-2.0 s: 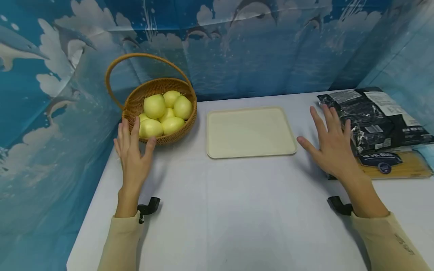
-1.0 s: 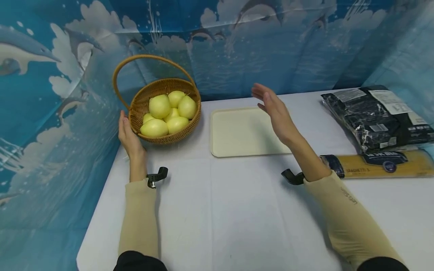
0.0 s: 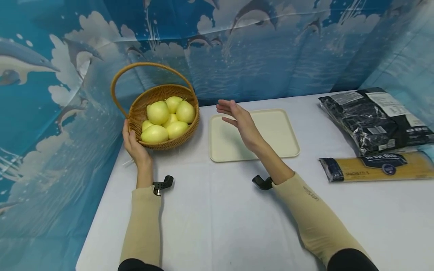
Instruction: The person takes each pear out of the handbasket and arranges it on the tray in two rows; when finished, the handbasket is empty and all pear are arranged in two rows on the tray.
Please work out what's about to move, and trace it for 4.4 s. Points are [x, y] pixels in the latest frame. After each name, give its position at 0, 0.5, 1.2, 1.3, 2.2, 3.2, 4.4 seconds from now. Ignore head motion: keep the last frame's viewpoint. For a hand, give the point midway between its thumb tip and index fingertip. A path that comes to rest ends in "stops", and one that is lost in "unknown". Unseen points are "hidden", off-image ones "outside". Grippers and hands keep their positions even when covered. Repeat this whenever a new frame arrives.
yellow-green pear: [155, 135] [155, 135] [155, 135] [152, 134] [152, 134] [159, 124] [211, 100]
right hand: [230, 101] [194, 106] [160, 126] [160, 130] [157, 134] [166, 123] [219, 100]

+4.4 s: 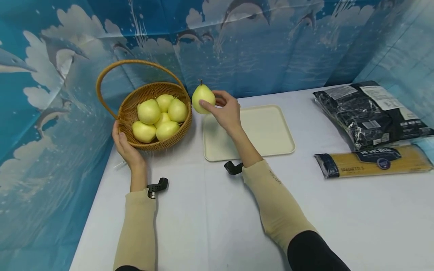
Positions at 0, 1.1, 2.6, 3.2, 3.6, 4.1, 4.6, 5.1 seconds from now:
yellow-green pear: [203, 99] [208, 118] stops
right hand: [212, 97] [220, 112] [175, 100] [159, 100] [158, 106] [156, 110] [153, 111] [162, 107]

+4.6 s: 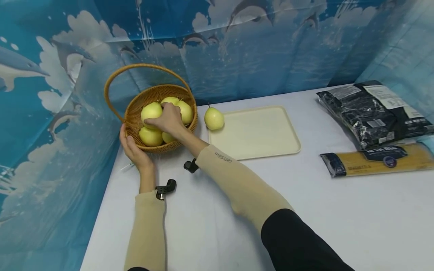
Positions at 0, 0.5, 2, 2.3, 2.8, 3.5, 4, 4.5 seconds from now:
yellow-green pear: [152, 114] [163, 112] [234, 104] [236, 111] [234, 114] [234, 114] [240, 114] [234, 116]
right hand: [159, 113] [169, 109] [240, 101] [243, 108] [242, 109] [244, 109] [247, 108] [242, 108]

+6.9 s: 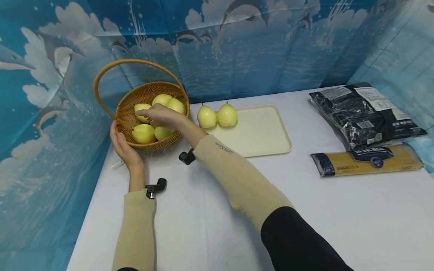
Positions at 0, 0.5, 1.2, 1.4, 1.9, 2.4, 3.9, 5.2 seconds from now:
yellow-green pear: [143, 134] [143, 134] [143, 137] [144, 137] [143, 137] [139, 131] [202, 104] [250, 106]
right hand: [147, 113] [148, 128] [153, 133] [153, 132] [151, 136] [144, 133] [208, 103] [257, 106]

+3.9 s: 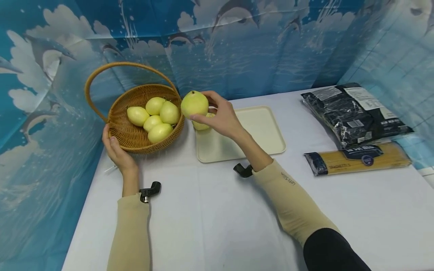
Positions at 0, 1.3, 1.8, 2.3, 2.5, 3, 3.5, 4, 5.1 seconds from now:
yellow-green pear: [195, 105] [243, 107] [240, 110] stops
yellow-green pear: [170, 113] [170, 113] [170, 113] [170, 113] [170, 113] [170, 113] [170, 113] [170, 113] [160, 121]
right hand: [201, 105] [251, 107] [251, 109] [255, 103] [255, 97] [240, 93] [196, 103] [169, 95] [166, 113]

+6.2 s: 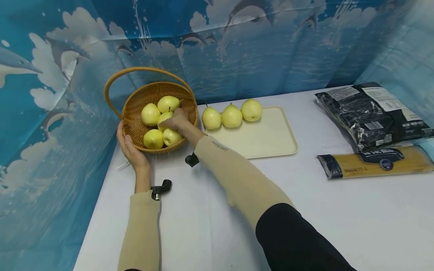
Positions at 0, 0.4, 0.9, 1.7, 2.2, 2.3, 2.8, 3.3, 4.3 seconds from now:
yellow-green pear: [165, 120] [161, 116] [159, 109] [174, 110] [203, 112] [211, 112] [232, 111] [262, 98] [273, 109]
right hand: [173, 118] [168, 116] [167, 106] [180, 107] [210, 108] [217, 107] [241, 104] [271, 94] [282, 104]

